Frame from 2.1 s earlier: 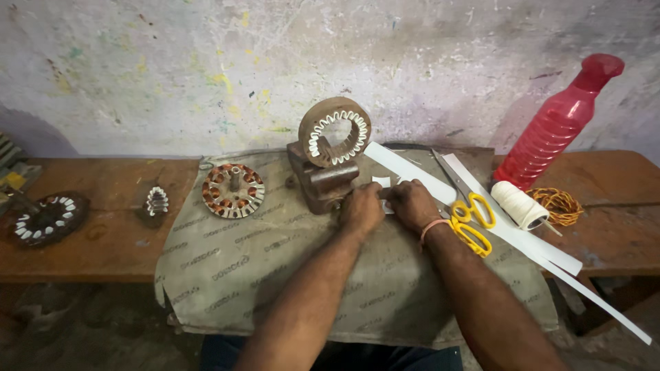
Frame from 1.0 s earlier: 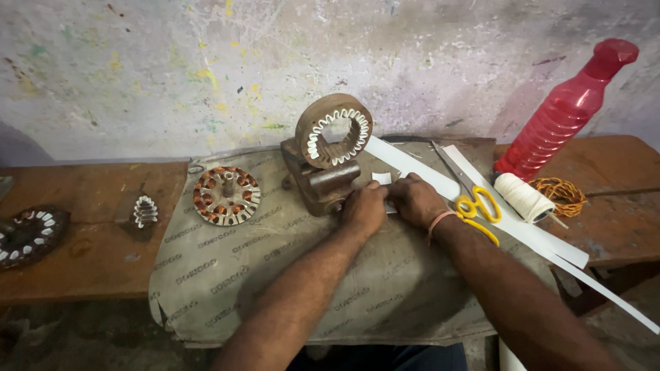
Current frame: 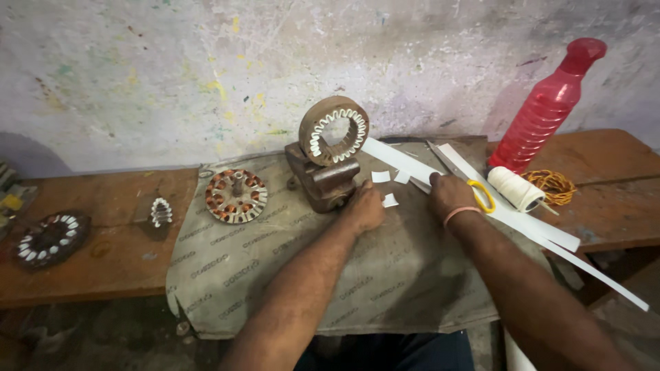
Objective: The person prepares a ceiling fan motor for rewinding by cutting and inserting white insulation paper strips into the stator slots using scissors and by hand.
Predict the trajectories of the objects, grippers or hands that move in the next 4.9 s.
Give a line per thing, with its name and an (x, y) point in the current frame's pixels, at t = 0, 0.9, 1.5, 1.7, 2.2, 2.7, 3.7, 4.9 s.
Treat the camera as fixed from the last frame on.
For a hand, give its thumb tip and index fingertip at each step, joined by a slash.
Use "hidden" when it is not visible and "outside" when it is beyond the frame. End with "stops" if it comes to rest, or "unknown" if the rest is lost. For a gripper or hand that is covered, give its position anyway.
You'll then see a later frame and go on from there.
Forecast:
smaller yellow-handled scissors: (426, 190) (460, 189) (463, 201) (462, 197) (460, 200) (459, 197) (456, 205) (460, 195)
small white insulation paper piece: (402, 176) (387, 175) stops
right hand: (434, 182)/(435, 187) (403, 190)/(402, 190) (407, 191)/(406, 188) (403, 194)/(403, 189) (406, 197)/(405, 190) (400, 195)/(402, 190) (402, 194)/(409, 189) (404, 194)/(401, 193)

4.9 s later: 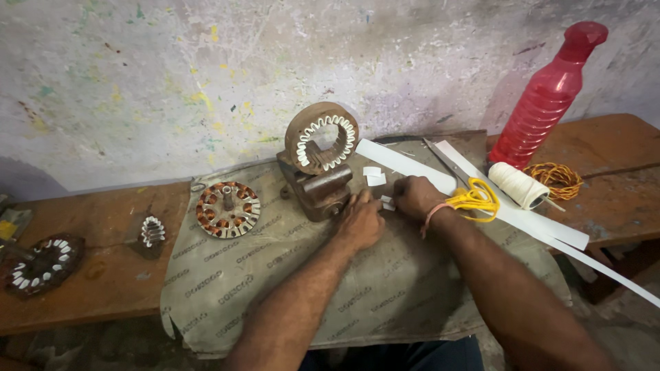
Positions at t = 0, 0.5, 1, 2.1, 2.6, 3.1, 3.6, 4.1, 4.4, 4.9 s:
large yellow-handled scissors: (461, 178) (461, 178) (461, 178) (461, 178) (461, 178) (461, 178) (461, 178) (457, 177) (409, 193) (364, 212)
smaller yellow-handled scissors: (450, 203) (444, 212) (442, 222) (451, 244) stops
small white insulation paper piece: (387, 203) (387, 203) (387, 199) (385, 200) (388, 200) (391, 202) (345, 203) (325, 196) (323, 171) (341, 138)
left hand: (380, 217)/(379, 207) (380, 220)/(379, 210) (379, 216)/(379, 205) (375, 218)/(380, 190) (375, 207)/(377, 191) (388, 202)/(382, 195) (343, 196)/(342, 195) (326, 198)/(313, 174) (326, 167)/(325, 164) (350, 143)/(344, 128)
right hand: (398, 199)/(396, 197) (399, 196)/(397, 194) (391, 205)/(388, 191) (392, 218)/(388, 210) (394, 220)/(387, 210) (423, 202)/(426, 197) (447, 185)/(455, 176) (463, 189)/(477, 173) (420, 223)/(414, 175) (374, 264)/(362, 205)

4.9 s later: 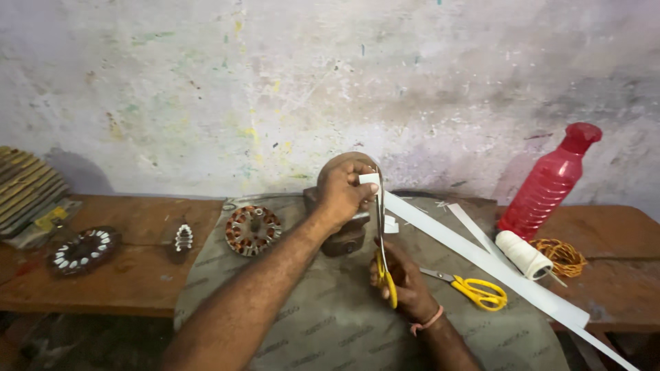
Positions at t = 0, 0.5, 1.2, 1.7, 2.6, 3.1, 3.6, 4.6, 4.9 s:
large yellow-handled scissors: (382, 242) (382, 242) (377, 240) (377, 241) (379, 243) (382, 244) (412, 231) (415, 239) (415, 243)
small white insulation paper piece: (369, 181) (371, 187) (367, 190) (368, 192) (367, 193) (372, 203) (362, 211) (347, 273) (346, 274)
left hand: (376, 187)/(373, 174) (376, 192)/(374, 182) (371, 195)/(370, 186) (374, 195)/(372, 187) (374, 198)/(372, 189) (379, 208)/(376, 200) (368, 216)/(370, 205) (351, 272)/(348, 266) (350, 274)/(347, 268)
right hand: (381, 296)/(377, 242) (377, 288)/(381, 239) (376, 287)/(376, 239) (375, 287)/(375, 239) (372, 285)/(378, 243) (372, 285)/(379, 244) (395, 249)/(404, 237) (421, 261)/(427, 257) (412, 233)/(430, 228)

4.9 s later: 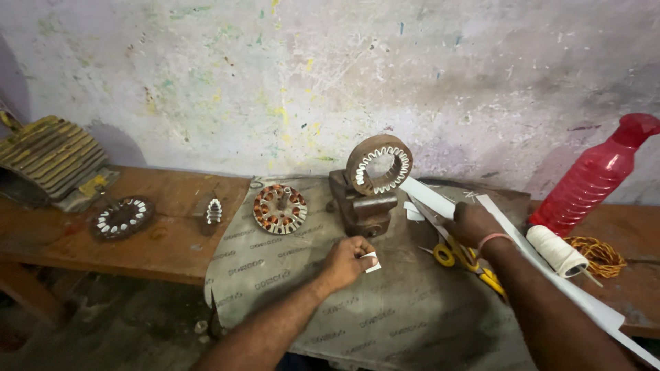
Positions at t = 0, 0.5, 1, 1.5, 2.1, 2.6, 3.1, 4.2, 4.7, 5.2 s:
large yellow-handled scissors: (443, 233) (453, 226) (428, 232) (437, 241) stops
smaller yellow-handled scissors: (478, 271) (478, 271) (478, 271) (478, 271) (480, 264) (534, 265) hidden hidden hidden hidden
small white insulation paper piece: (370, 262) (372, 253) (370, 251) (369, 248) (370, 250) (372, 252) (376, 256) (363, 243) (366, 220) (378, 192)
left hand: (375, 261)/(371, 255) (370, 250)/(368, 248) (365, 249)/(365, 245) (364, 247)/(363, 243) (364, 249)/(362, 248) (367, 250)/(365, 250) (370, 255)/(369, 254) (358, 238)/(355, 238) (353, 222)/(355, 219) (348, 234)/(347, 236)
right hand: (439, 223)/(457, 218) (453, 209)/(447, 212) (434, 229)/(441, 213) (377, 267)/(374, 239) (466, 256)/(468, 253) (483, 263)/(475, 249) (545, 326)/(538, 314) (374, 250)/(362, 233) (367, 234)/(367, 222) (378, 194)/(383, 195)

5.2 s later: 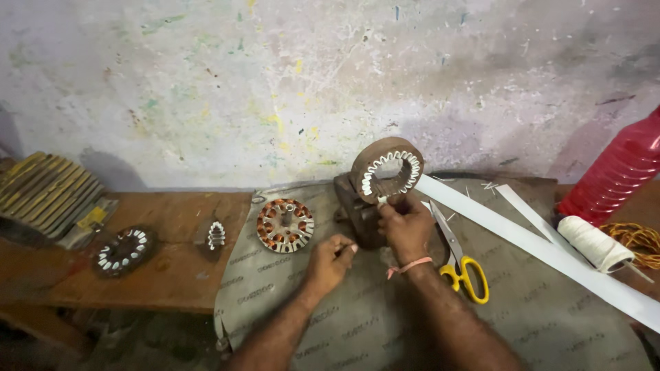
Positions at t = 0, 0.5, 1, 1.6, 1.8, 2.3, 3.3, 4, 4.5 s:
left hand: (354, 247)/(354, 250) (356, 252)/(354, 254) (356, 253)/(354, 255) (358, 254)/(355, 255) (358, 255)/(355, 257) (362, 254)/(360, 255) (360, 256)/(360, 256) (361, 173)/(365, 163) (360, 174)/(373, 166)
right hand: (382, 203)/(387, 203) (381, 199)/(384, 201) (382, 197)/(383, 202) (374, 205)/(383, 199) (375, 201)/(386, 202) (370, 202)/(383, 196) (386, 206)/(388, 197) (392, 205)/(394, 190) (388, 200)/(397, 192)

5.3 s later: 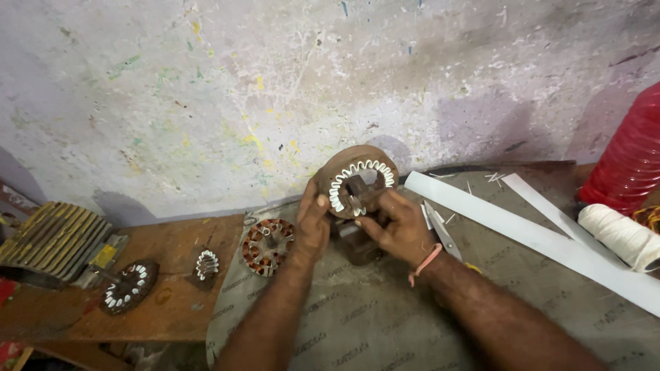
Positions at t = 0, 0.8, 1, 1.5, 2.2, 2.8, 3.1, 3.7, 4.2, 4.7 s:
left hand: (324, 199)/(331, 171) (340, 207)/(340, 181) (343, 203)/(344, 184) (362, 219)/(326, 178) (358, 214)/(315, 176) (362, 214)/(310, 173) (365, 218)/(314, 173) (369, 223)/(315, 173) (368, 221)/(319, 175) (357, 228)/(307, 196)
right hand: (360, 223)/(373, 213) (361, 219)/(373, 211) (362, 218)/(371, 210) (381, 217)/(374, 208) (385, 214)/(377, 207) (382, 216)/(374, 209) (385, 213)/(376, 205) (387, 215)/(377, 208) (387, 213)/(379, 208) (451, 163)/(447, 156)

